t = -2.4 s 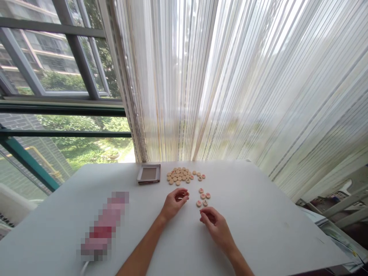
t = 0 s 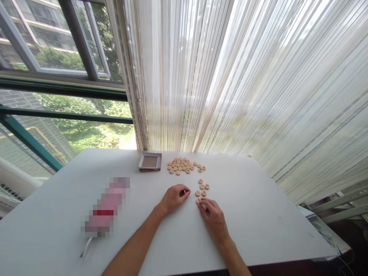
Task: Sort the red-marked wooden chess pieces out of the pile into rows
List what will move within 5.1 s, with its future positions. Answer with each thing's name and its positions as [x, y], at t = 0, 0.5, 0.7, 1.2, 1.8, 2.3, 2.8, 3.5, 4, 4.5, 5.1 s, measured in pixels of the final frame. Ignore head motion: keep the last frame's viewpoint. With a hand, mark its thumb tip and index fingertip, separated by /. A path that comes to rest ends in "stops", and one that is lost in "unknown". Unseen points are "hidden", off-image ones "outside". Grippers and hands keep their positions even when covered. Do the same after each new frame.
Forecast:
green-marked wooden chess piece: [195, 164] [195, 164] [195, 164] [195, 164] [195, 164] [195, 164] [193, 165] [203, 176] [207, 176] [210, 175] [199, 163]
right hand: [201, 204]/[198, 203] [201, 206]/[198, 202] [202, 206]/[197, 201] [202, 206]/[197, 200] [212, 187]/[208, 182] [197, 165]/[197, 163] [195, 169]/[192, 168] [205, 179]/[203, 174] [209, 176]/[207, 174] [212, 173]/[210, 172] [198, 163]/[198, 163]

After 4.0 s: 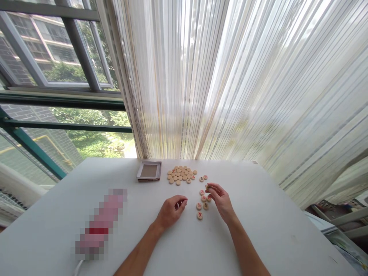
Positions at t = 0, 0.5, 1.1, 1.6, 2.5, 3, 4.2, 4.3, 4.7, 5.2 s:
green-marked wooden chess piece: [208, 188] [212, 187] [200, 172] stops
red-marked wooden chess piece: [195, 172] [195, 172] [195, 172] [193, 172] [188, 203] [190, 201] [187, 198] [185, 198] [186, 200] [179, 195]
left hand: [186, 201]/[188, 201] [186, 201]/[188, 201] [185, 202]/[188, 202] [185, 202]/[188, 202] [187, 206]/[191, 200] [188, 203]/[189, 199] [187, 203]/[189, 194] [186, 202]/[187, 194] [187, 204]/[187, 196] [179, 198]/[179, 191]
right hand: [211, 188]/[208, 185] [214, 185]/[212, 182] [199, 171]/[199, 171] [195, 172]/[192, 172] [190, 203]/[190, 201] [193, 203]/[191, 201] [202, 196]/[200, 195] [205, 195]/[202, 193] [200, 197]/[198, 197] [200, 198]/[198, 197]

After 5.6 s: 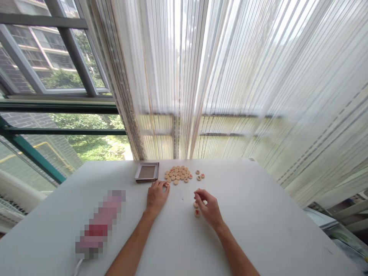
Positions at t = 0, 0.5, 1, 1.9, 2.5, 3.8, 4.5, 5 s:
green-marked wooden chess piece: [175, 182] [176, 182] [180, 194] [183, 201] [183, 200] [184, 198] [183, 200] [182, 201]
left hand: [167, 186]/[167, 182] [178, 186]/[180, 184] [182, 195]/[185, 194] [184, 203]/[185, 201] [183, 202]/[184, 198] stops
right hand: [197, 195]/[195, 195] [199, 193]/[196, 193] [198, 194]/[195, 194] [187, 205]/[183, 203] [185, 204]/[183, 199] [188, 202]/[185, 198] [188, 203]/[184, 198] [191, 199]/[189, 198]

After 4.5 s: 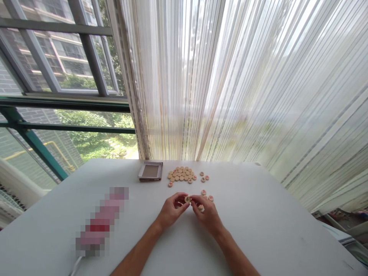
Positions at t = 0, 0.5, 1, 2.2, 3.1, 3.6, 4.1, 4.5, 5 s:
green-marked wooden chess piece: [188, 199] [187, 199] [183, 183] hidden [181, 183] stops
round wooden chess piece: hidden [181, 179] hidden [187, 191] [188, 200] [178, 191] [173, 183] [172, 182] [172, 180]
red-marked wooden chess piece: hidden hidden hidden hidden hidden hidden hidden [173, 180] [184, 195]
left hand: [189, 203]/[188, 196] [188, 204]/[188, 196] [185, 187]/[184, 182] [189, 194]/[191, 189] [186, 200]/[189, 197] [180, 193]/[179, 189] [176, 186]/[176, 185] [177, 184]/[175, 184] [184, 200]/[186, 192]
right hand: [193, 202]/[189, 198] [196, 199]/[193, 197] [199, 197]/[196, 195] [201, 195]/[197, 194] [190, 205]/[188, 200] [199, 198]/[196, 192] [205, 193]/[202, 191] [207, 192]/[204, 190] [199, 197]/[196, 193]

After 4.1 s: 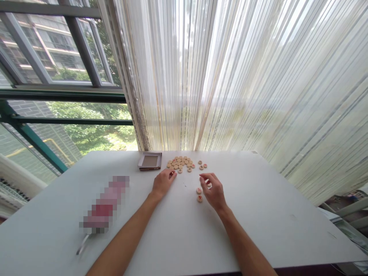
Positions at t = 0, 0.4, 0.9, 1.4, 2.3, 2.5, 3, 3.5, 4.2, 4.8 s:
red-marked wooden chess piece: hidden [172, 169] [183, 182] [188, 186] [188, 187] [188, 190] [188, 186] [188, 184] [186, 188] [186, 187]
left hand: [175, 174]/[175, 174] [176, 172]/[174, 172] [183, 186]/[185, 179] [189, 189]/[189, 184] [188, 192]/[191, 185] [188, 193]/[192, 188] [189, 191]/[189, 184] [187, 188]/[189, 182] [188, 189]/[185, 189] [186, 186]/[188, 186]
right hand: [203, 178]/[200, 177] [205, 177]/[202, 176] [197, 182]/[194, 179] [191, 186]/[190, 185] [189, 189]/[190, 187] [189, 189]/[191, 189] [194, 184]/[191, 183] [191, 187]/[189, 183] [188, 192]/[186, 189] [190, 190]/[187, 187]

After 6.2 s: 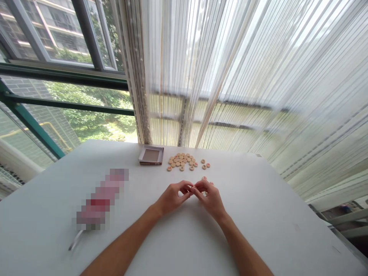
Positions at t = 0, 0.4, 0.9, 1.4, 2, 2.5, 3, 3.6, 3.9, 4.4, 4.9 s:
left hand: [194, 193]/[195, 188] [193, 192]/[195, 186] [192, 189]/[193, 182] [191, 188]/[191, 184] [192, 187]/[190, 187] [190, 187]/[192, 183] [193, 190]/[193, 183] [195, 195]/[195, 188] [195, 196]/[195, 191] [193, 193]/[194, 186] [193, 199]/[195, 193]
right hand: [194, 188]/[195, 188] [195, 187]/[194, 187] [195, 188]/[193, 183] [193, 190]/[192, 185] [191, 192]/[190, 188] [192, 189]/[192, 185] [195, 188]/[193, 184] [193, 190]/[195, 191] [194, 189]/[195, 191] [194, 189]/[193, 187] [206, 181]/[204, 179]

